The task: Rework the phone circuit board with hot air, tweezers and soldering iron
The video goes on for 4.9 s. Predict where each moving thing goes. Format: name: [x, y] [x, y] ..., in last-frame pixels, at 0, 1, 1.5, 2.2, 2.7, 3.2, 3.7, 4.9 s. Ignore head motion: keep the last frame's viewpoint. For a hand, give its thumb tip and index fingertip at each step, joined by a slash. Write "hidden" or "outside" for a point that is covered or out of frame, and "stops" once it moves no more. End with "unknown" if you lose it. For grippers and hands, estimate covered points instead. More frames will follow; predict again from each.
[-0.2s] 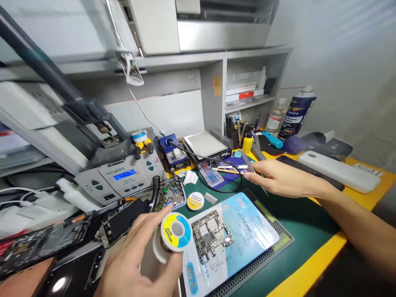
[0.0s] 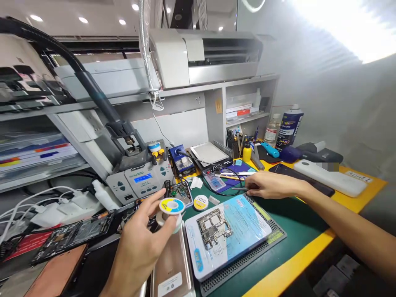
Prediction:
solder wire spool with yellow and blue label: [171, 210] [162, 207] [182, 212] [202, 216] [204, 218] [204, 218] [205, 218] [204, 233]
soldering iron with dark gray handle: [183, 154] [189, 145] [234, 161] [238, 184] [241, 185] [243, 186] [243, 186] [252, 187]
left hand: [175, 208]/[163, 190] [159, 194]/[162, 192] [185, 210]/[183, 198] [209, 215]/[206, 201] [212, 214]/[208, 202] [212, 215]/[209, 205] [214, 215]/[208, 203] [200, 239]/[206, 210]
right hand: [245, 194]/[245, 189] [180, 147]/[184, 143] [242, 152]/[236, 154] [232, 181]/[245, 192] [234, 193]/[236, 194] [237, 197]/[236, 198] [236, 198]/[236, 199] [239, 197]/[248, 197]

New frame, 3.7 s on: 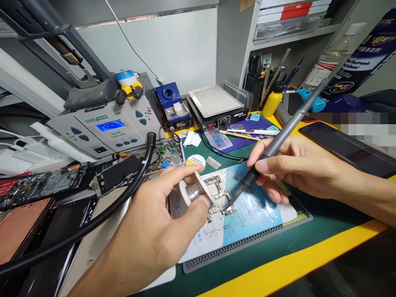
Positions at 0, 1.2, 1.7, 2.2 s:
solder wire spool with yellow and blue label: [196, 191] [191, 215] [206, 251] [197, 241]
soldering iron with dark gray handle: [270, 151] [300, 154] [300, 191] [300, 226]
left hand: [210, 191]/[204, 169] [185, 219]/[197, 184] [181, 246]/[203, 219] [169, 236]/[191, 222]
right hand: [255, 170]/[252, 170] [270, 173]/[282, 171] unknown

